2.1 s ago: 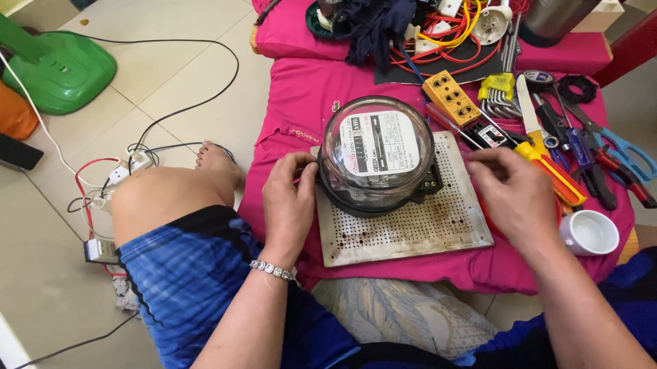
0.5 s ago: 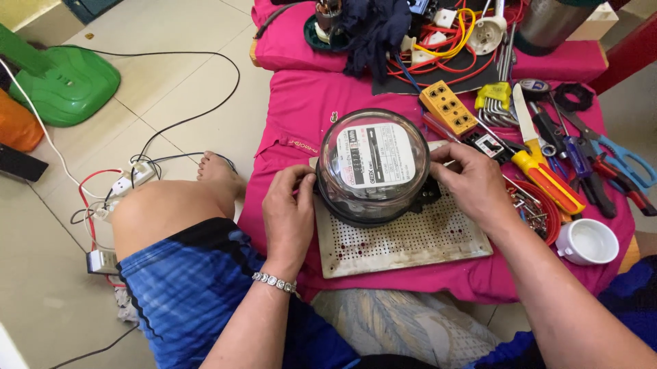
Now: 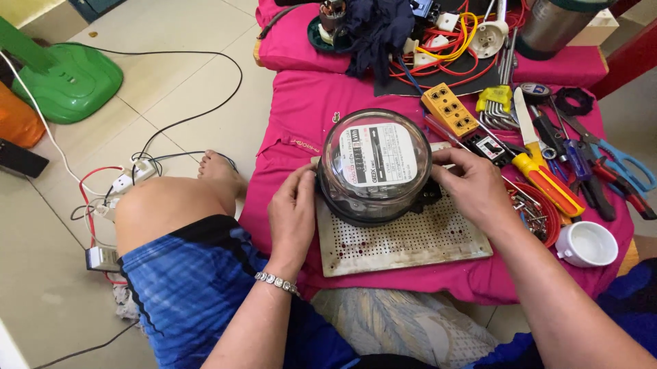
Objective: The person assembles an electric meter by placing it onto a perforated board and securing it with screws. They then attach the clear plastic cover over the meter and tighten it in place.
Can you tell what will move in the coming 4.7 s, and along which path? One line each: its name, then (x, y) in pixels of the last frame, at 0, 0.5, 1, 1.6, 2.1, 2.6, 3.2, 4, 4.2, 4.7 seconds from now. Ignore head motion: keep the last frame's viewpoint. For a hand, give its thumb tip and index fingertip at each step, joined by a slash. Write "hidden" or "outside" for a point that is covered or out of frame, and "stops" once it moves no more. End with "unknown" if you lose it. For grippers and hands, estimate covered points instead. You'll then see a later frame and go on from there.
electric meter with clear dome cover: (375, 167) (378, 167) (378, 167) (373, 164) (365, 163) (366, 163) (364, 167) (371, 122) (368, 125) (377, 126)
white perforated board: (401, 214) (401, 214) (398, 214) (399, 210) (400, 206) (403, 207) (402, 219) (376, 194) (365, 194) (367, 193)
left hand: (309, 176)/(314, 166) (310, 199)/(312, 199) (314, 214)/(312, 218) (314, 218)/(316, 215) (311, 215)/(318, 218) (323, 222)/(315, 244) (325, 235)/(310, 245) (301, 146)/(295, 151) (298, 140)/(290, 145) (308, 131)/(302, 135)
right hand: (431, 172)/(428, 160) (444, 183)/(443, 172) (451, 170)/(460, 163) (448, 165)/(462, 160) (453, 150)/(453, 156) (460, 150)/(450, 158) (473, 161)/(472, 164) (461, 184)/(459, 187) (438, 200)/(443, 204) (430, 217)/(431, 235)

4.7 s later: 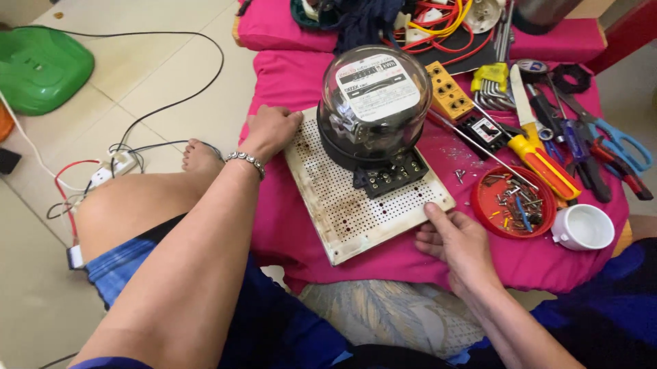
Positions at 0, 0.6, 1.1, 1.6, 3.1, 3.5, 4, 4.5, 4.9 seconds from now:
electric meter with clear dome cover: (373, 109) (357, 120) (374, 115) stops
white perforated board: (362, 179) (348, 184) (359, 174) stops
small black circuit breaker with white label: (485, 130) (485, 130) (485, 130) (485, 133) (412, 204) (414, 204) stops
left hand: (301, 115)/(295, 120) (276, 141)/(270, 138) (343, 252)/(295, 177) (324, 208)/(288, 172) stops
right hand: (428, 202)/(429, 221) (431, 203)/(433, 223) (412, 212)/(446, 190) (492, 137)/(518, 124) (438, 219)/(430, 180) (402, 228)/(436, 184) (409, 221)/(445, 181) (405, 223)/(438, 182) (404, 227)/(436, 183)

